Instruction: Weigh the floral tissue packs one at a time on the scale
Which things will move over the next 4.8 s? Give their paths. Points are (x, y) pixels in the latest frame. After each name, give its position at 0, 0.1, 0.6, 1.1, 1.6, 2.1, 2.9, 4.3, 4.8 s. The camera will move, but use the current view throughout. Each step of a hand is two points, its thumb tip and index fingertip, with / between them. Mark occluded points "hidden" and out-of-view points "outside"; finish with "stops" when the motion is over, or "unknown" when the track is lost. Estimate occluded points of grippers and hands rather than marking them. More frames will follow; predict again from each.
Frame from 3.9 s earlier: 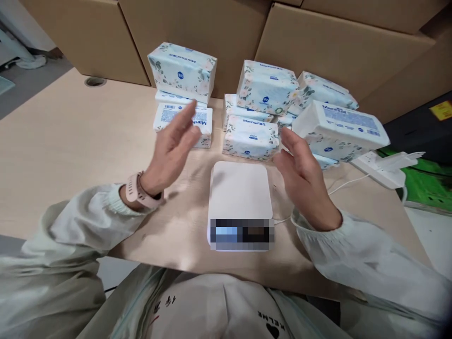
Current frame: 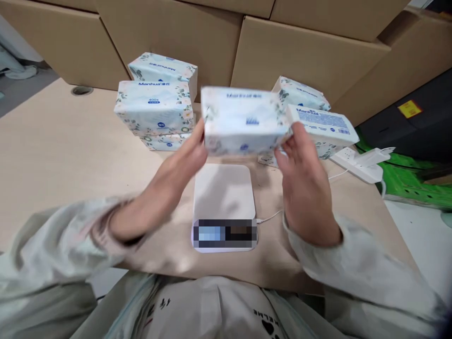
floral tissue pack: (244, 121) (237, 155) (149, 154) stops
floral tissue pack: (231, 119) (231, 119) (231, 119) (231, 119) (231, 119) (231, 119) (231, 119) (231, 119) (231, 132)
left hand: (199, 163)/(209, 129) (192, 195)/(200, 153) (153, 190)/(175, 164) (156, 190)/(183, 167) (154, 190)/(182, 168) (158, 188)/(183, 169) (166, 188)/(186, 171) (136, 178)/(110, 141) unknown
right hand: (275, 170)/(293, 127) (267, 199)/(285, 155) (294, 208)/(291, 182) (299, 206)/(286, 186) (299, 205)/(282, 186) (311, 206)/(283, 187) (307, 206)/(278, 189) unknown

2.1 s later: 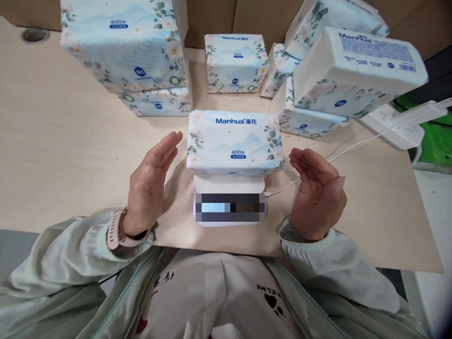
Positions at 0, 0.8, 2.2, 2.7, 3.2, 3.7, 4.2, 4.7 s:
floral tissue pack: (236, 63) (236, 63) (236, 63) (236, 76) (236, 100) (228, 149) stops
left hand: (141, 159)/(173, 134) (152, 159)/(178, 137) (90, 139)/(28, 74) unknown

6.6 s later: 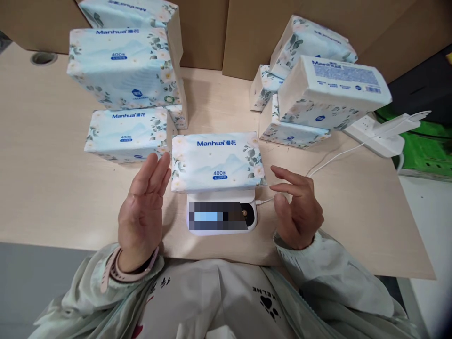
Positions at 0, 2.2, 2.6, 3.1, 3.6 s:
floral tissue pack: (333, 92) hidden (231, 161) stops

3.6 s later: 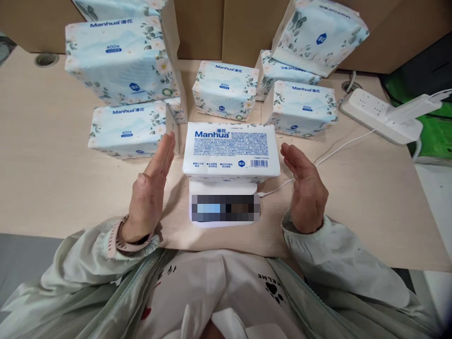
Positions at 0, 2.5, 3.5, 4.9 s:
floral tissue pack: (302, 108) (317, 102) (230, 149) (175, 111)
left hand: (135, 179)/(169, 135) (284, 88)/(307, 100) (154, 164)/(180, 141) unknown

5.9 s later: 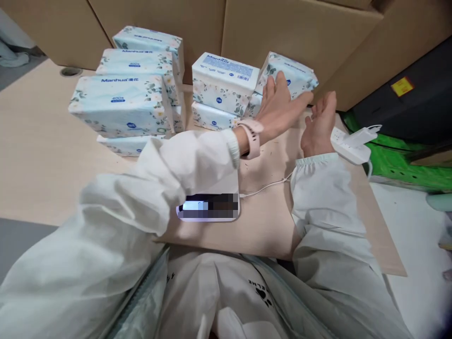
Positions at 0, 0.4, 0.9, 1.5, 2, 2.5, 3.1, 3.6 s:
floral tissue pack: (291, 75) (294, 79) (266, 107) (212, 146) stops
left hand: (302, 89)/(294, 95) (291, 59)/(290, 75) (219, 149)/(230, 113) (152, 167)/(158, 142) (146, 178)/(158, 146) (148, 179)/(159, 145) (149, 176)/(164, 146) (148, 174)/(165, 146)
right hand: (334, 91)/(323, 84) (319, 89)/(287, 80) (292, 168)/(307, 113) (263, 178)/(259, 156) (259, 178)/(249, 162) (260, 179)/(251, 162) (262, 178)/(246, 167) (259, 176)/(244, 167)

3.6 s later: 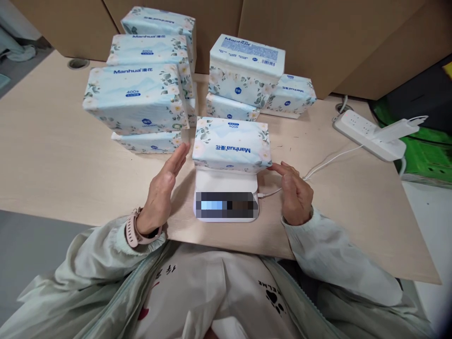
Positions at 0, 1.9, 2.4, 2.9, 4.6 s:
floral tissue pack: (292, 96) (291, 94) (359, 43) (236, 154) (231, 157)
right hand: (283, 177)/(265, 165) (322, 89)/(315, 98) (393, 55)/(379, 52) (269, 180)/(268, 147) (290, 186)/(270, 168)

